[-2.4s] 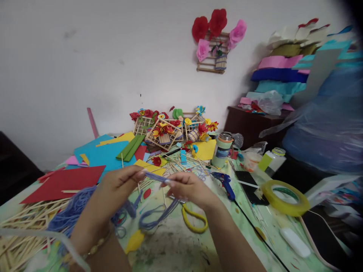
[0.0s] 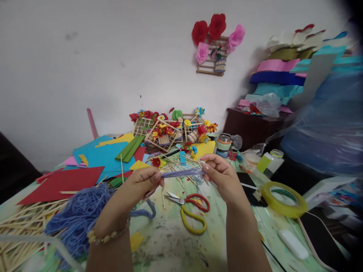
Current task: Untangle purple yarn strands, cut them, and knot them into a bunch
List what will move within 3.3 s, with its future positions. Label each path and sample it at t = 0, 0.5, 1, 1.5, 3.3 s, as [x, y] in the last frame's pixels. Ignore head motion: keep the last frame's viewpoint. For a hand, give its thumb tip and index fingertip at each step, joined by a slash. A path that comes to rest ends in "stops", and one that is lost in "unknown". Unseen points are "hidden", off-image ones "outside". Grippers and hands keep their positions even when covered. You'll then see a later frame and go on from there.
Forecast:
purple yarn strands: [179, 174] [172, 173] [147, 180] [133, 188] [147, 184]
scissors with red and yellow handles: [187, 205] [187, 205] [184, 206] [185, 211] [219, 269]
left hand: [164, 172]/[162, 187] [154, 164]/[155, 179] [138, 164]/[143, 178] [147, 167]/[137, 184] [147, 172]/[142, 187]
right hand: [203, 165]/[200, 161] [199, 180]/[194, 169] [197, 222]/[192, 206] [195, 221]/[195, 217] outside

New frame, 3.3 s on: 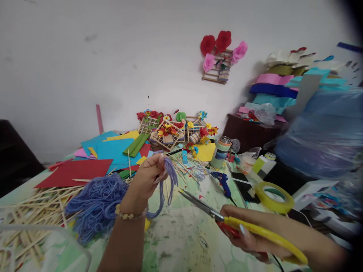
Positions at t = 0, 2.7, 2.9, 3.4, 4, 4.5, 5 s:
purple yarn strands: [170, 168] [180, 183] [181, 184] [180, 183] [182, 182] [184, 182] [175, 176]
scissors with red and yellow handles: [226, 221] [228, 225] [228, 225] [230, 225] [230, 223] [228, 224] [224, 233]
left hand: [170, 158]/[165, 170] [182, 171]/[174, 184] [183, 171]/[175, 184] [179, 167]/[174, 179] [184, 166]/[176, 178] [185, 166]/[175, 180] [175, 161]/[167, 173]
right hand: [237, 232]/[230, 238] [228, 232]/[235, 240] [227, 232]/[233, 237] [230, 233]/[237, 237] [227, 228]/[239, 235] [225, 230]/[238, 235] [224, 246]/[230, 247]

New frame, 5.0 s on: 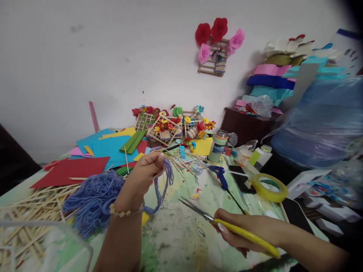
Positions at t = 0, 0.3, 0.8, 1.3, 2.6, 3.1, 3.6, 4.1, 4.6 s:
purple yarn strands: [168, 170] [173, 173] [176, 174] [177, 174] [156, 165] [158, 162] [172, 168] [178, 171] [175, 171]
scissors with red and yellow handles: [218, 223] [209, 227] [202, 223] [201, 222] [204, 231] [202, 195] [206, 201] stops
left hand: [168, 155]/[161, 168] [172, 158]/[165, 170] [175, 160]/[169, 174] [178, 161]/[170, 176] [155, 157]/[148, 162] [155, 152]/[151, 162] [170, 156]/[163, 167] [171, 155]/[165, 165] [165, 154]/[159, 164]
right hand: [217, 234]/[224, 235] [211, 226]/[218, 246] [204, 218]/[219, 249] [198, 216]/[216, 249] [195, 230]/[225, 257] [206, 197]/[209, 192] [186, 174]/[182, 169] [181, 182]/[177, 191] [194, 185]/[186, 201]

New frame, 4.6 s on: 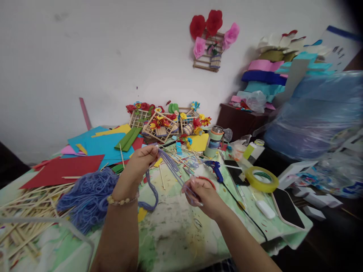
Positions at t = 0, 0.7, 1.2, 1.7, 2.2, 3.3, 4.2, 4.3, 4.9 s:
purple yarn strands: [171, 165] [171, 165] [171, 169] [182, 173] [183, 174] [186, 174] [179, 171] [180, 169] [181, 174]
left hand: [161, 149]/[156, 159] [159, 147]/[156, 157] [173, 157]/[163, 168] [179, 160]/[169, 171] [177, 158]/[165, 169] [182, 161]/[173, 171] [179, 158]/[167, 170] stops
right hand: [191, 178]/[183, 193] [198, 198]/[199, 204] [191, 173]/[187, 177] [187, 176]/[185, 182] [194, 185]/[193, 191] [191, 182]/[193, 185] [193, 182]/[195, 184] [193, 181]/[194, 178] [183, 183]/[181, 183]

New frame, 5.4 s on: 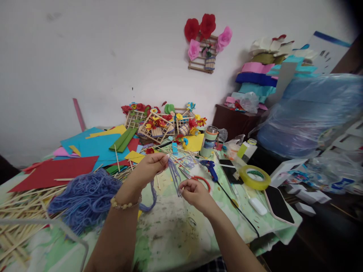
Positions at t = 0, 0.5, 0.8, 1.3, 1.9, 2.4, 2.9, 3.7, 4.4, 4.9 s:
purple yarn strands: [174, 172] [160, 163] [152, 158] [149, 158] [153, 163] [160, 167] [166, 167] [163, 167] [158, 168] [160, 170]
scissors with red and yellow handles: [196, 180] [192, 181] [191, 181] [211, 182] [193, 196] [191, 190] [194, 192] [197, 191] [193, 191] [192, 193]
left hand: [170, 158]/[161, 169] [161, 154]/[152, 164] [153, 146]/[144, 157] [147, 144]/[138, 152] [152, 150]/[145, 159] [165, 155]/[155, 163] [169, 156]/[162, 162] [166, 159]/[154, 166] [164, 160]/[151, 168] [166, 155]/[154, 167]
right hand: [177, 191]/[178, 191] [201, 195]/[198, 184] [200, 193]/[200, 186] [209, 186]/[203, 183] [186, 206]/[191, 184] [187, 201]/[194, 180] [188, 202]/[197, 181] stops

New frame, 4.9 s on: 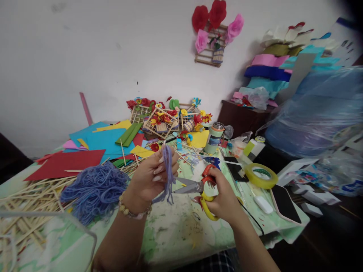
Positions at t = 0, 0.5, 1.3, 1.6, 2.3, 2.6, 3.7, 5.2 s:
purple yarn strands: [168, 165] [172, 165] [169, 166] [177, 170] [195, 159] [196, 160] [198, 161] [202, 173]
scissors with red and yellow handles: [203, 189] [200, 189] [196, 197] [204, 202] [216, 186] [218, 185] [219, 185] [229, 189]
left hand: [175, 150]/[163, 162] [176, 151]/[169, 158] [176, 150]/[173, 159] [183, 156]/[176, 162] [188, 160]/[181, 169] [190, 161]/[182, 170] [190, 164]/[181, 173] [197, 173]/[184, 180]
right hand: [196, 197]/[204, 177] [194, 197]/[203, 178] [194, 201]/[200, 187] [198, 209]/[202, 192] [224, 185]/[205, 196] [225, 187]/[205, 196] [227, 190]/[206, 197] [251, 185]/[223, 204]

